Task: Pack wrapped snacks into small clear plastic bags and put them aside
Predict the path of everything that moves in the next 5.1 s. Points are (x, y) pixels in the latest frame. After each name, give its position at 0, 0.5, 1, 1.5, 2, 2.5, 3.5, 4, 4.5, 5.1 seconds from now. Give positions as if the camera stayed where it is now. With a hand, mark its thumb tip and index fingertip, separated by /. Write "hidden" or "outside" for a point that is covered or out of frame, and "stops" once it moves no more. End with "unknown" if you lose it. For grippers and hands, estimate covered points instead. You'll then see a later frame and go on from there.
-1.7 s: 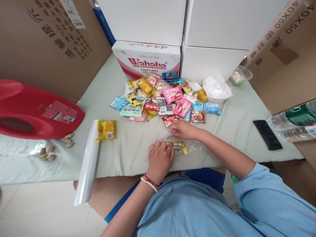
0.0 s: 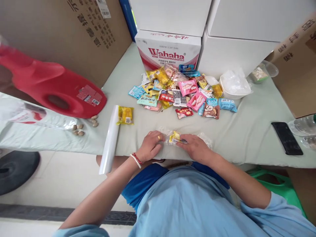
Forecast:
yellow snack bar packet: (176, 138) (175, 138) (186, 141) (187, 141) (175, 136) (183, 135) (271, 60) (266, 66) (260, 72) (260, 72)
clear plastic wrap sheet: (179, 137) (177, 138) (192, 143) (192, 142) (177, 137) (186, 136) (268, 63) (264, 67) (260, 72) (260, 72)
clear plastic wrap sheet: hidden hidden hidden hidden hidden hidden hidden hidden (235, 81) (218, 111)
left hand: (162, 141)/(167, 142) (165, 136)/(166, 136) (179, 140)/(185, 136) (181, 141)/(185, 135) (173, 134)/(169, 128) (183, 137)/(180, 131) unknown
right hand: (184, 146)/(175, 144) (184, 149)/(174, 145) (205, 163)/(202, 165) (201, 140)/(201, 140) (184, 135)/(182, 135) (189, 137)/(185, 132) (273, 63)/(273, 62) unknown

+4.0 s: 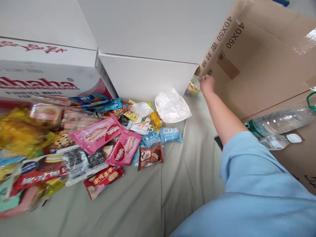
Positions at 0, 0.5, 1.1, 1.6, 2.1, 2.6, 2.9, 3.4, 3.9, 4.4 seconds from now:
yellow snack bar packet: (197, 83) (194, 89) stops
clear plastic wrap sheet: hidden (173, 103) (147, 189) (132, 233) (124, 226) (115, 234) outside outside outside outside

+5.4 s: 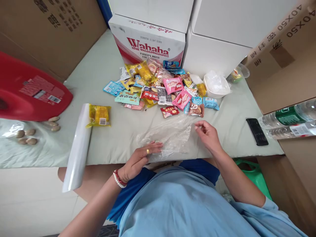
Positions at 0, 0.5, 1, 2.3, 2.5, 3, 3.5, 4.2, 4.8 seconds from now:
clear plastic wrap sheet: (169, 138) (171, 141) (180, 138) (171, 141) stops
pink wafer packet: (182, 99) (182, 99) (182, 99) (180, 98) (179, 91) (179, 98) (218, 108) (215, 125) (214, 126)
pink wafer packet: (173, 85) (173, 85) (173, 85) (173, 85) (176, 89) (176, 94) (215, 106) (218, 121) (214, 123)
left hand: (150, 155)/(162, 150) (158, 152)/(163, 137) (149, 153)/(161, 139) (153, 138)/(157, 127) (153, 138)/(157, 127) (153, 137)/(157, 127) (153, 138)/(157, 127) stops
right hand: (192, 129)/(191, 127) (196, 138)/(194, 143) (202, 138)/(196, 132) (187, 103)/(178, 93) (185, 95)/(177, 84) (184, 94)/(174, 91) (218, 113)/(219, 109) (218, 127)/(221, 114) (213, 134)/(215, 118)

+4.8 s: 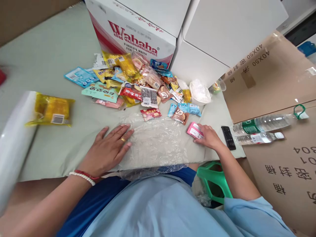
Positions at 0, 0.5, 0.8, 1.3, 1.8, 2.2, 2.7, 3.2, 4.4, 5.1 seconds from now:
clear plastic wrap sheet: (156, 145) (156, 145) (156, 145) (156, 145) (156, 145) (156, 145) (152, 155) (151, 143) (150, 145) (152, 142)
pink wafer packet: (196, 132) (189, 131) (148, 140) (149, 144) (152, 143) (153, 143) (157, 143) stops
pink wafer packet: (196, 130) (189, 128) (148, 135) (149, 140) (152, 139) (153, 138) (157, 138) stops
left hand: (129, 144)/(134, 131) (136, 156)/(132, 128) (135, 157)/(133, 129) (135, 158)/(133, 129) (136, 159)/(133, 128) (135, 159)/(132, 128) (111, 167)/(128, 153) (106, 140)/(115, 121) (122, 130)/(121, 128) (138, 163)/(142, 157)
right hand: (194, 140)/(196, 124) (188, 142)/(186, 124) (155, 149)/(149, 129) (153, 153)/(148, 133) (156, 149)/(151, 133) (156, 150)/(151, 132) (176, 170)/(169, 160) (180, 148)/(174, 148) (173, 135)/(171, 137) (172, 131)/(171, 132)

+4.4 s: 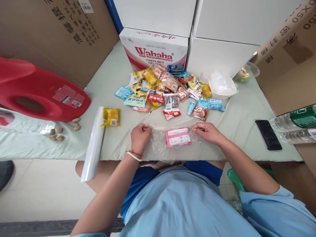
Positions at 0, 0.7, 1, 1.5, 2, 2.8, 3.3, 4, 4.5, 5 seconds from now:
clear plastic wrap sheet: (171, 140) (172, 137) (171, 133) (166, 132) (167, 134) (179, 132) (175, 137) (177, 139) (187, 138) (179, 137)
left hand: (150, 128)/(150, 127) (163, 155)/(166, 150) (154, 136)/(153, 144) (153, 134)/(152, 142) (139, 140)/(134, 136) (174, 139)/(176, 134) (173, 140)/(173, 144) (158, 142)/(157, 141) (178, 145)/(182, 139) (180, 148)/(183, 141)
right hand: (193, 131)/(191, 133) (191, 127)/(191, 129) (192, 126)/(194, 128) (177, 131)/(176, 127) (177, 132)/(175, 132) (175, 117)/(175, 118) (181, 142)/(173, 141) (183, 150)/(171, 149) (199, 132)/(193, 130) (186, 133)/(187, 135)

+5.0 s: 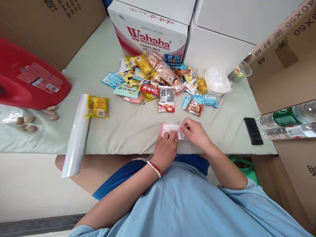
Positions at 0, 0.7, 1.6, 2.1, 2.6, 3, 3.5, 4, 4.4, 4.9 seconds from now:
clear plastic wrap sheet: (173, 131) (171, 131) (254, 76) (243, 70) stops
pink wafer packet: (172, 131) (171, 131) (254, 76) (243, 70) stops
pink wafer packet: (172, 129) (171, 130) (254, 76) (243, 70) stops
clear plastic wrap sheet: hidden hidden hidden hidden hidden (191, 77) (178, 129) (176, 135) (176, 134) (171, 135)
left hand: (174, 142)/(177, 135) (171, 133)/(168, 128) unknown
right hand: (181, 127)/(182, 129) (176, 133)/(174, 135) (255, 77)/(258, 78) (249, 65)/(251, 66) (205, 60)/(208, 67) (194, 73)/(195, 78) (184, 132)/(183, 133) (191, 131)/(189, 130) (181, 142)/(180, 134) (177, 134)/(178, 137)

